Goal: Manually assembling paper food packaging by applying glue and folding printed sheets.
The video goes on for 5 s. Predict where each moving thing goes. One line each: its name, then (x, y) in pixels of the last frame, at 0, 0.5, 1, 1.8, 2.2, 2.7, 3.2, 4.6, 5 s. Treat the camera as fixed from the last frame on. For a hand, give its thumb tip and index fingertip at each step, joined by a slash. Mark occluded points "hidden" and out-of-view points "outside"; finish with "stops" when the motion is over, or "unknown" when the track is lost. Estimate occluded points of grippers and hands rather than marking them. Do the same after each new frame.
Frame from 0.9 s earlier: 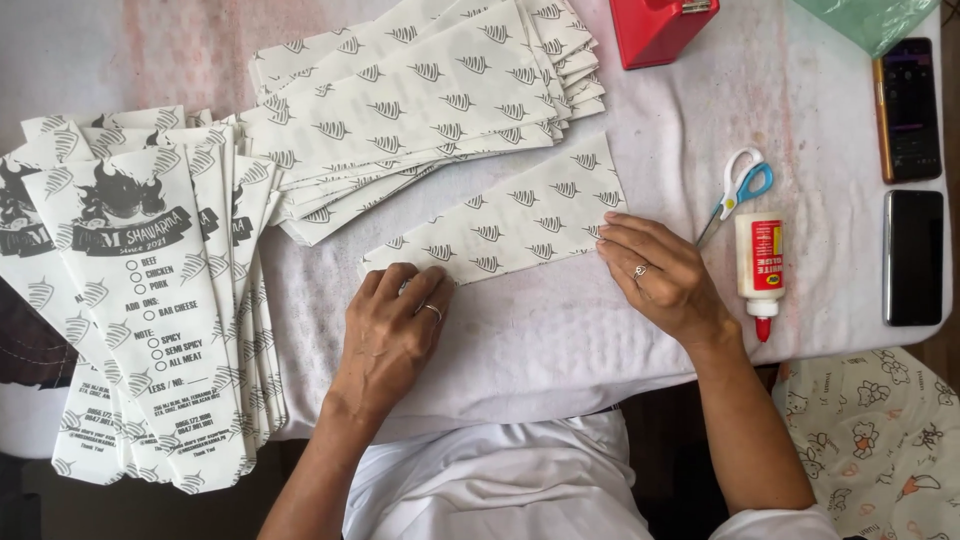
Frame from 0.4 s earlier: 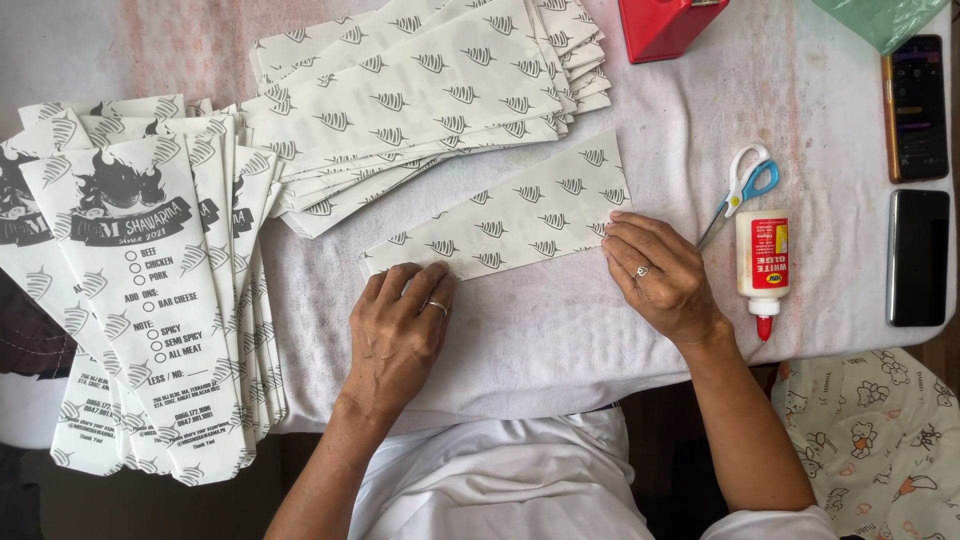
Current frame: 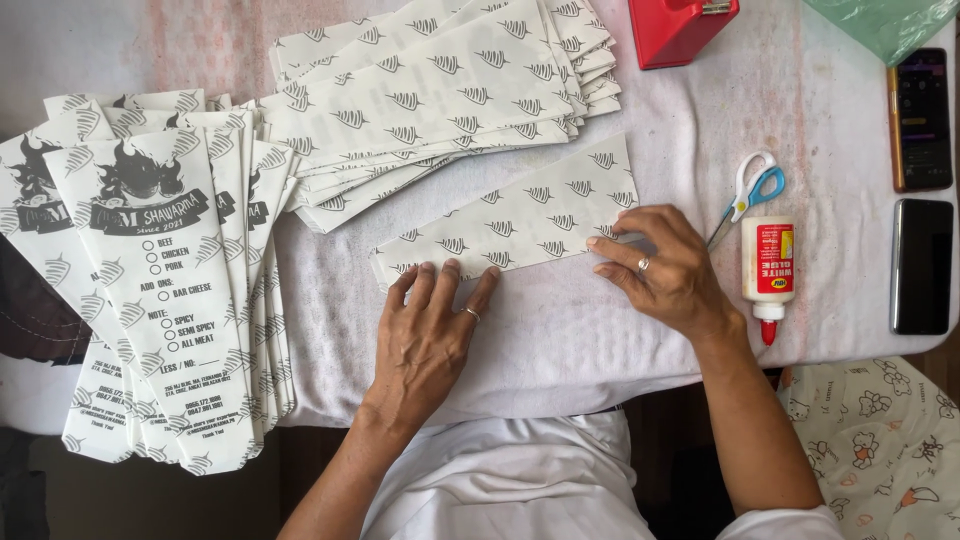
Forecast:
printed paper shawarma wrapper: (516, 220) (517, 224) (512, 217) (520, 217) (518, 219) (471, 326) (156, 280) stops
printed paper shawarma wrapper: (426, 90) (426, 90) (426, 90) (426, 90) (426, 90) (426, 90) (518, 215) (538, 208) (536, 206)
white glue bottle with red cap: (768, 268) (768, 268) (768, 268) (768, 268) (768, 268) (768, 268) (768, 268) (758, 239) (663, 243)
left hand: (470, 308)/(492, 274) (456, 303)/(459, 282) (496, 240)/(501, 231) (493, 257)/(476, 200) (500, 274)/(514, 220) (408, 366)/(394, 310) (199, 270)/(218, 260) (444, 225)/(440, 230) (441, 219)/(437, 222)
right hand: (595, 263)/(595, 244) (609, 248)/(603, 139) (610, 239)/(605, 127) (709, 127)/(668, 100) (723, 242)/(683, 207) (510, 141)/(498, 85) (594, 262)/(582, 242) (744, 247)/(799, 236) (648, 252)/(695, 233)

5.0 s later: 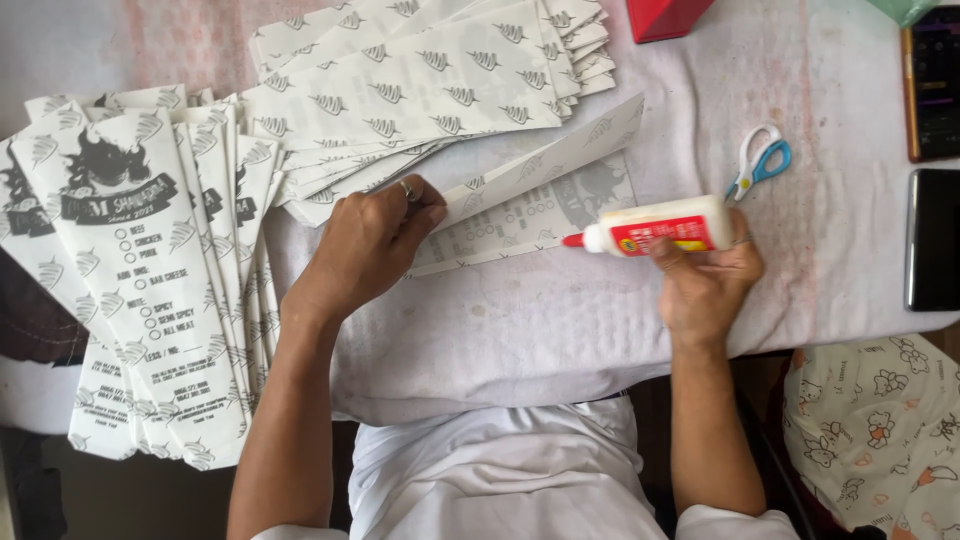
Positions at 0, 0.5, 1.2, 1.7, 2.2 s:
printed paper shawarma wrapper: (528, 195) (532, 185) (508, 208) (502, 206) (501, 203)
white glue bottle with red cap: (657, 229) (454, 257) (764, 236) (755, 247) (755, 247)
left hand: (430, 212)/(426, 215) (435, 209)/(435, 209) (456, 268)/(455, 264) (455, 267)/(459, 269) (467, 283)/(478, 263)
right hand: (646, 238)/(694, 218) (451, 275)/(480, 248) (740, 220)/(734, 214) (607, 228)/(600, 235) (569, 264)/(571, 240)

